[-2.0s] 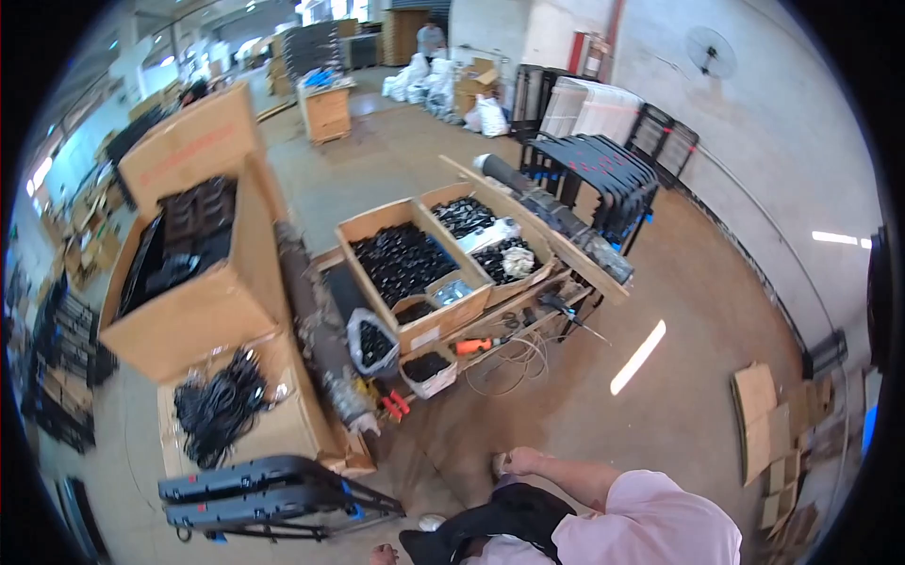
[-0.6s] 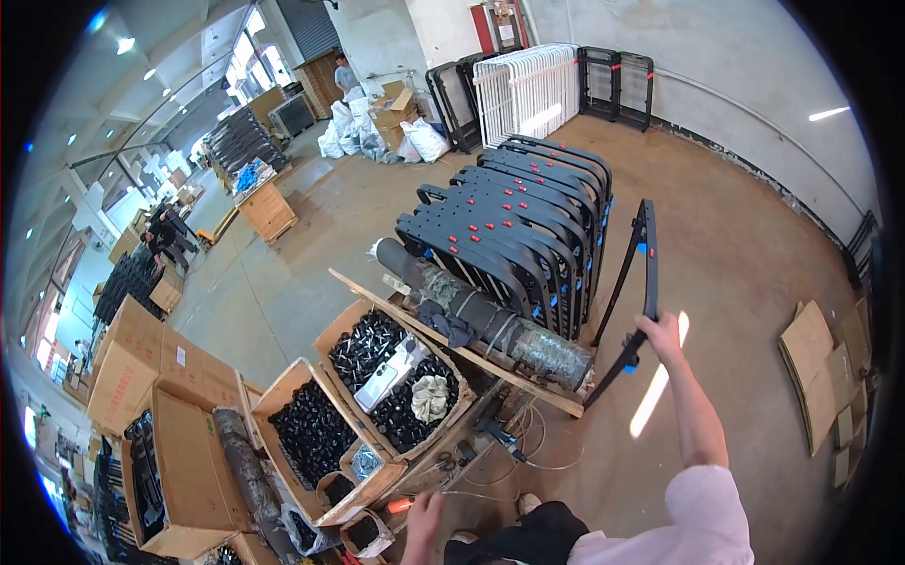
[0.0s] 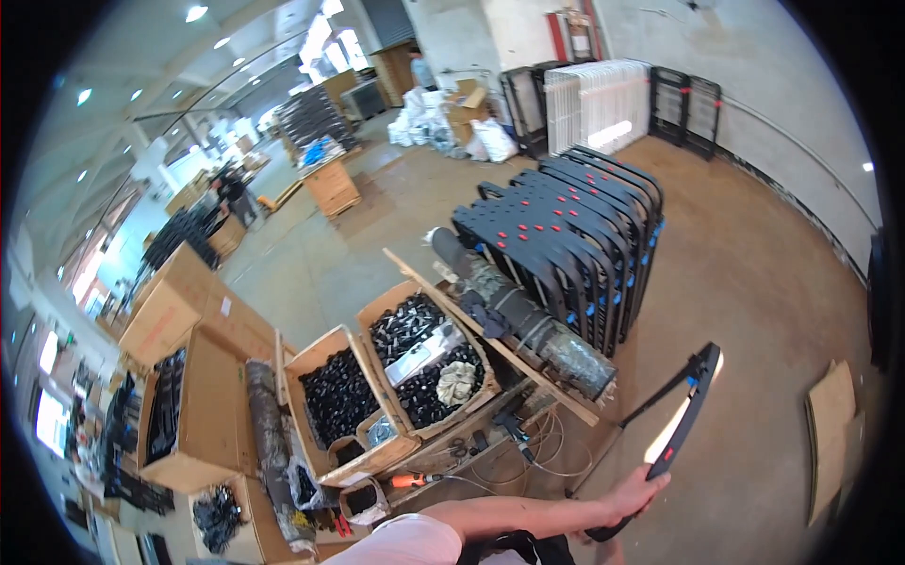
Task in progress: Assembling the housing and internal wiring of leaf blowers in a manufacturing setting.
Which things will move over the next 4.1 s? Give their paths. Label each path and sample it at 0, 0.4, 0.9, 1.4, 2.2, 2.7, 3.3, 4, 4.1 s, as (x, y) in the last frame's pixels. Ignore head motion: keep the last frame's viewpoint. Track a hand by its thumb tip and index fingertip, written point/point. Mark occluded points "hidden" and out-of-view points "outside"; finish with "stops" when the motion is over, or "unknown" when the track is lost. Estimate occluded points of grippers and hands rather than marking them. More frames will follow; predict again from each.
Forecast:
black metal frame with blue clips: (658, 445) (629, 410) (483, 349) (414, 402) (429, 424) (427, 409) stops
pneumatic drill with air hose: (512, 427) (512, 427) (512, 427) (512, 427) (507, 418) (521, 422) (580, 338) stops
left hand: (668, 475)/(659, 485) (588, 478)/(582, 476) (322, 458)/(328, 465) (286, 494)/(289, 499) (277, 515)/(267, 514) (348, 430)/(352, 426) (571, 310)/(586, 314) (583, 325)/(588, 330) (583, 326)/(588, 330)
right hand: (643, 487)/(630, 489) (622, 475)/(608, 476) (679, 378)/(666, 383) (525, 387)/(527, 393) (504, 432)/(520, 422) (525, 437)/(534, 431) (581, 356)/(595, 361) (573, 357)/(591, 350) (573, 357)/(591, 350)

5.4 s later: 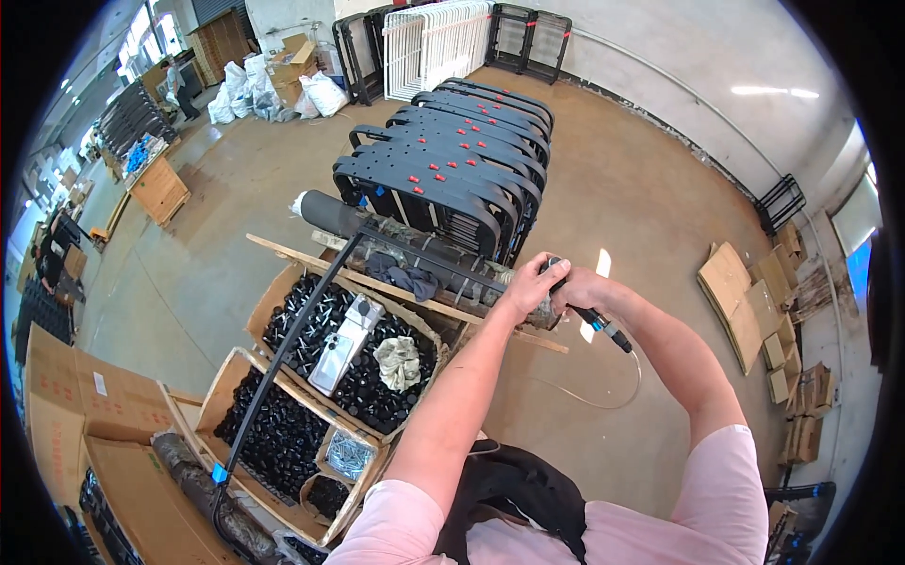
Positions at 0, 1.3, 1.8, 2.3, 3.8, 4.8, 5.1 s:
pneumatic drill with air hose: (560, 282) (349, 190) (347, 192) (347, 194) (248, 338) stops
left hand: (566, 263)/(564, 268) (338, 172)/(348, 179) (338, 175)/(347, 182) (336, 177)/(346, 183) (224, 323)/(236, 321) stops
right hand: (560, 308)/(563, 304) (351, 204)/(363, 206) (354, 206)/(368, 208) (355, 209)/(368, 211) (253, 351)/(270, 343) (257, 357)/(265, 354) (255, 356)/(259, 350)

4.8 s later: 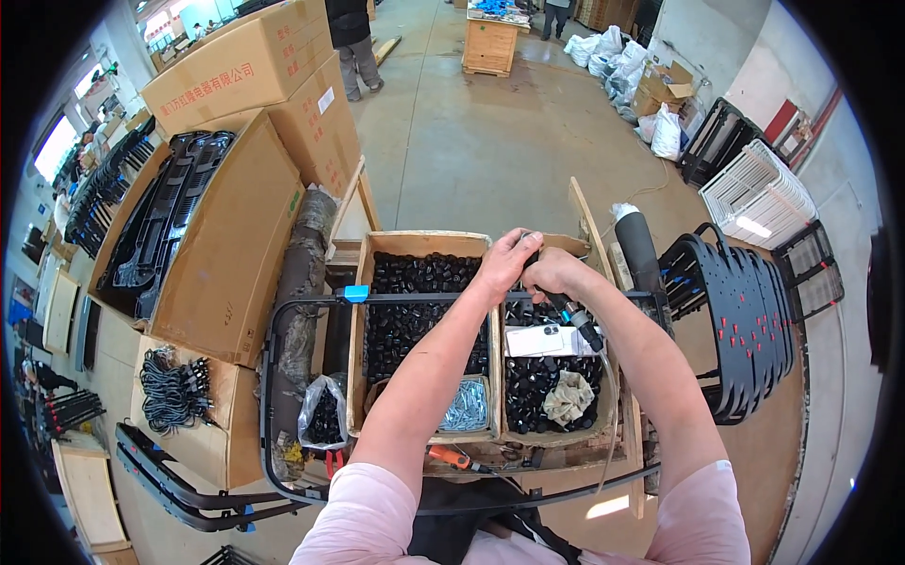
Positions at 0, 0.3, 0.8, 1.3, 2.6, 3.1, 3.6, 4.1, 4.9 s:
pneumatic drill with air hose: (533, 264) (539, 267) (575, 471) (550, 526) (537, 525) (543, 514) (385, 407) (370, 378) (368, 367)
left hand: (536, 234)/(541, 243) (543, 234)/(548, 244) (585, 463)/(587, 456) (560, 523)/(562, 514) (548, 521)/(551, 515) (548, 524)/(544, 510) (378, 372)/(379, 381) (358, 340)/(356, 352) (362, 334)/(356, 348)
right hand: (526, 283)/(532, 289) (533, 285)/(537, 284) (564, 491)/(584, 486) (542, 543)/(558, 538) (532, 545)/(541, 532) (525, 543)/(540, 508) (394, 434)/(389, 392) (372, 397)/(372, 356) (363, 393)/(374, 345)

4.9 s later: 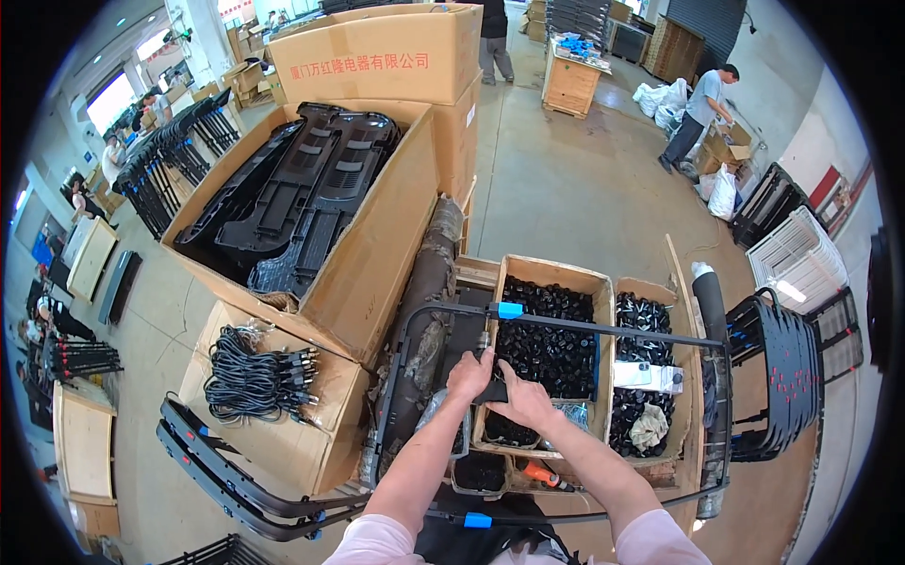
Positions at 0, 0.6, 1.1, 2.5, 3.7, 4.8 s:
pneumatic drill with air hose: (491, 381) (483, 383) (482, 389) (500, 387) (501, 386) (500, 538)
left hand: (489, 349)/(471, 362) (490, 348)/(465, 359) (491, 358)/(461, 364) (509, 364)/(481, 365) (507, 366)/(481, 370) (501, 529)/(488, 526)
right hand: (488, 405)/(505, 361) (487, 404)/(494, 379) (485, 411)/(493, 385) (507, 410)/(520, 375) (505, 410)/(511, 383) (503, 561)/(510, 534)

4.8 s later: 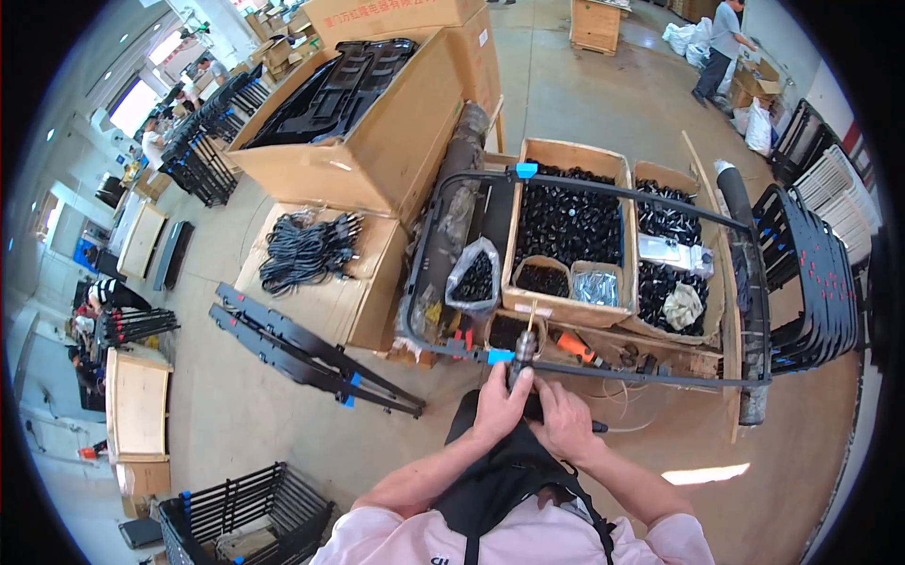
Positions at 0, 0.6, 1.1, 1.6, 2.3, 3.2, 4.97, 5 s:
pneumatic drill with air hose: (526, 387) (484, 429) (485, 424) (486, 419) (482, 425) (498, 432) (519, 419) (514, 419)
left hand: (527, 372)/(515, 375) (480, 407)/(475, 419) (480, 401)/(473, 413) (483, 395)/(476, 405) (481, 402)/(476, 411) (497, 408)/(492, 418) (511, 396)/(503, 402) (512, 397)/(504, 403)
right hand: (531, 422)/(535, 379) (488, 457)/(497, 420) (485, 453)/(498, 415) (489, 448)/(502, 408) (482, 453)/(490, 425) (500, 459)/(513, 426) (512, 448)/(517, 421) (511, 449)/(516, 421)

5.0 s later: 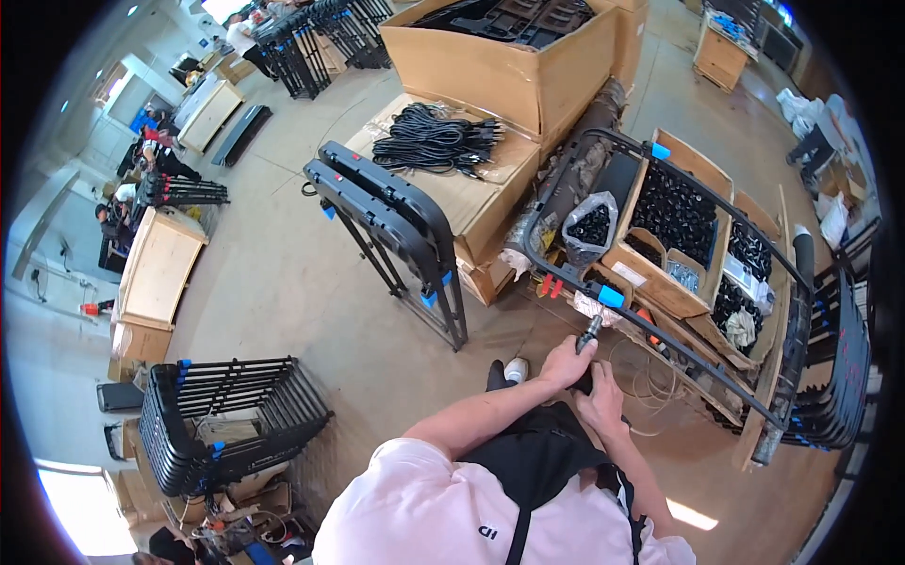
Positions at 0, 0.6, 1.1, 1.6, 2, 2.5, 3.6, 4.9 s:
pneumatic drill with air hose: (584, 367) (574, 378) (609, 396) (711, 398) (708, 384) (740, 380) stops
black threaded plastic foot: hidden hidden hidden hidden hidden (745, 270) (802, 276) (803, 286)
black threaded plastic foot: hidden hidden hidden hidden hidden hidden (762, 342) (775, 434)
left hand: (594, 343)/(578, 349) (583, 358)/(570, 364) (599, 393)/(589, 389) (711, 335)/(708, 332) (694, 308)/(689, 303) (750, 274)/(745, 274) (802, 281)/(804, 276) (805, 283)/(805, 285)
right hand: (577, 394)/(591, 367) (569, 405)/(582, 378) (590, 424)/(610, 408) (691, 412)/(708, 408) (696, 399)/(711, 392) (736, 356)/(731, 355) (761, 345)/(761, 338) (771, 439)/(777, 434)

